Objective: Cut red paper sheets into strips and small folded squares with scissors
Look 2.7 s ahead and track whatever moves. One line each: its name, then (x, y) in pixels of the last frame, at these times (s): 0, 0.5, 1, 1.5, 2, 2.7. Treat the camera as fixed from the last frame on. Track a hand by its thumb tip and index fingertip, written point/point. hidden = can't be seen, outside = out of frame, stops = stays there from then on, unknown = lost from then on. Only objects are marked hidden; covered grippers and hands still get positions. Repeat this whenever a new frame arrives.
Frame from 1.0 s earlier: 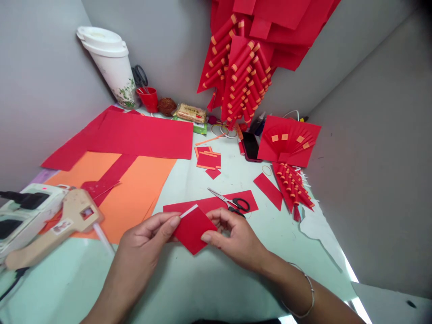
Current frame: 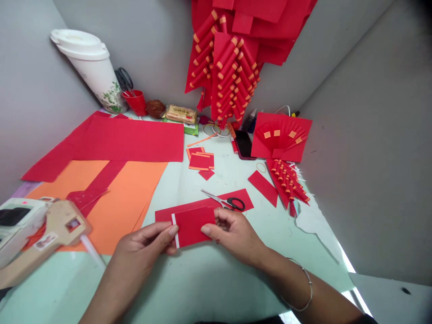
right hand: (201, 229)/(212, 234) (203, 226)/(213, 232) (202, 222)/(208, 230) (197, 225)/(202, 229) (194, 229)/(195, 221) (194, 265)/(199, 204)

